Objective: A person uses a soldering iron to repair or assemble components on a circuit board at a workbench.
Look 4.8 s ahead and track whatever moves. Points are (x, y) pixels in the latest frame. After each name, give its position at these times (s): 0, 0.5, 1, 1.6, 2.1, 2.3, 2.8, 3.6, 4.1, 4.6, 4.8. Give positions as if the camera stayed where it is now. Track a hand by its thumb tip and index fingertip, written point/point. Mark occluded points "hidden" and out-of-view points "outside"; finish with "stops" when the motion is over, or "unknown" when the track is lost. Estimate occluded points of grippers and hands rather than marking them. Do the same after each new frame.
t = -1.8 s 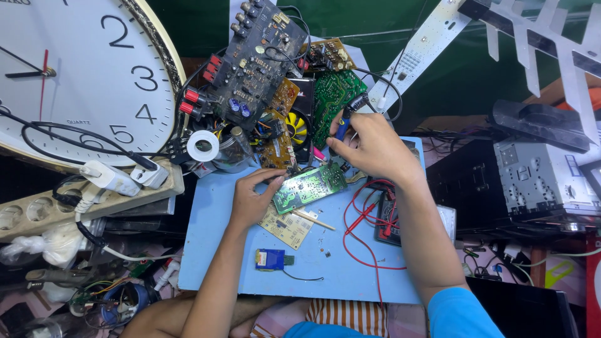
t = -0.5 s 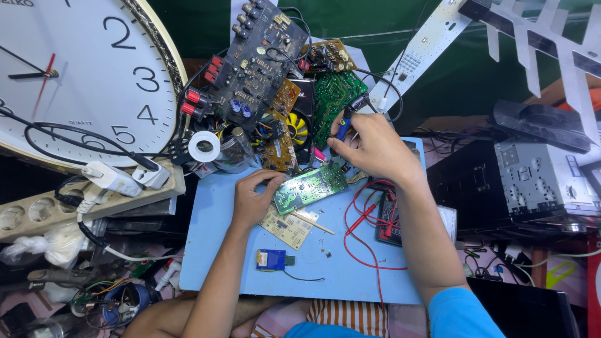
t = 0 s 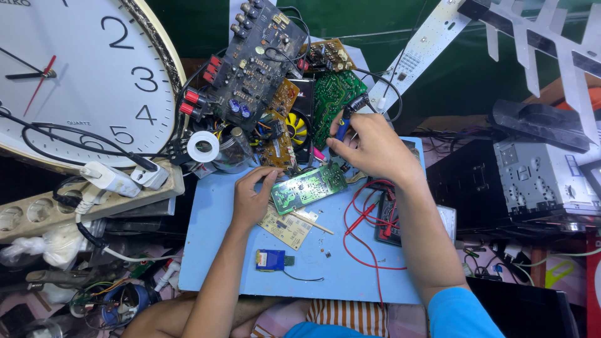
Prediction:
left hand: (274, 170)/(283, 172) (289, 181)/(285, 171) (309, 209)/(290, 170) (307, 205)/(293, 169) stops
right hand: (331, 143)/(334, 136) (333, 144)/(336, 137) (332, 142)/(335, 135) (330, 143)/(334, 136) (330, 141)/(333, 134) (329, 139)/(333, 133) (332, 139)/(335, 133) (332, 138)/(345, 140) (331, 148)/(339, 141) (328, 140)/(347, 143) (326, 148)/(336, 144)

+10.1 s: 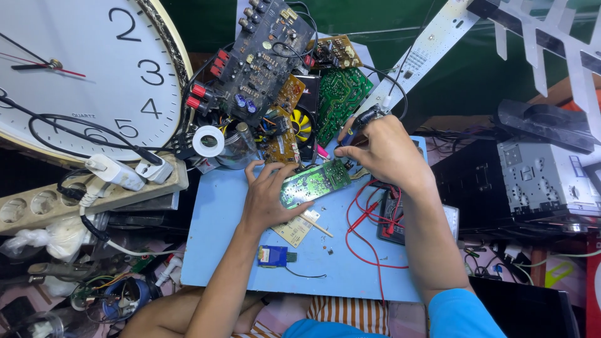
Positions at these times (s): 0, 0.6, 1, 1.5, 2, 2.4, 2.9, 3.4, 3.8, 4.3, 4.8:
right hand: (332, 151)/(342, 145) (332, 152)/(340, 143) (344, 149)/(353, 144) (337, 148)/(347, 143) (339, 146)/(347, 137) (341, 146)/(349, 138) (336, 150)/(345, 141) (334, 151)/(348, 142) (335, 148)/(353, 143) (337, 148)/(348, 139) (331, 154)/(341, 141)

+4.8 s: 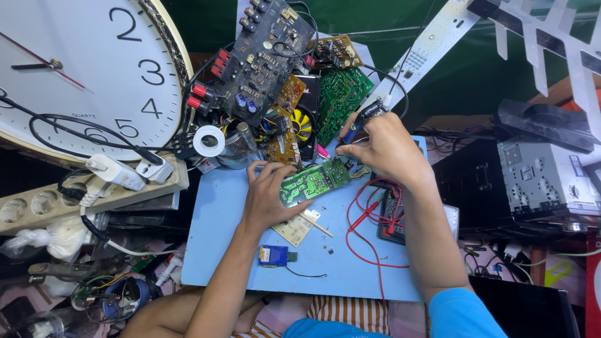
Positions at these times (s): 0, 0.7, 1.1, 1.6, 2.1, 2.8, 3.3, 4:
blue soldering iron: (350, 134) (348, 128) (348, 131) (350, 134) (349, 125) (351, 120) (357, 117) (357, 120)
right hand: (331, 153)/(341, 141) (334, 146)/(352, 143) (338, 147)/(347, 138) (341, 150)/(350, 142) (336, 143)/(355, 141) (336, 138)/(355, 137) (343, 137)/(355, 130) (341, 139)/(350, 130)

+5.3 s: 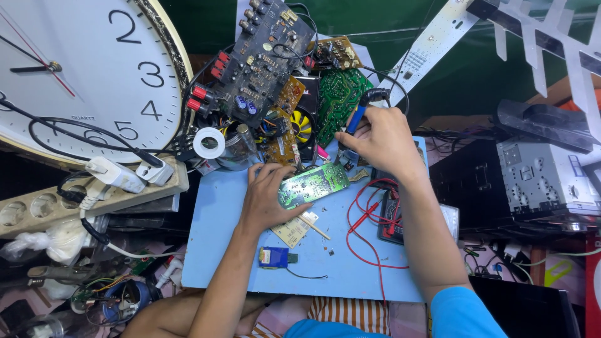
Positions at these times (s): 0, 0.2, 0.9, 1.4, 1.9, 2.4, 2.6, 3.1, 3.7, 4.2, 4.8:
blue soldering iron: (356, 119) (356, 119) (356, 120) (357, 122) (357, 129) (359, 132) (359, 132) (360, 131) (353, 126) (351, 122) (358, 118)
right hand: (342, 137)/(353, 132) (341, 138)/(352, 132) (343, 138)/(351, 131) (343, 142)/(350, 133) (342, 149)/(348, 141) (342, 147)/(347, 135) (342, 147)/(346, 137) (340, 146)/(345, 135) (339, 145)/(352, 138) (336, 141)/(356, 137) (341, 135)/(360, 136)

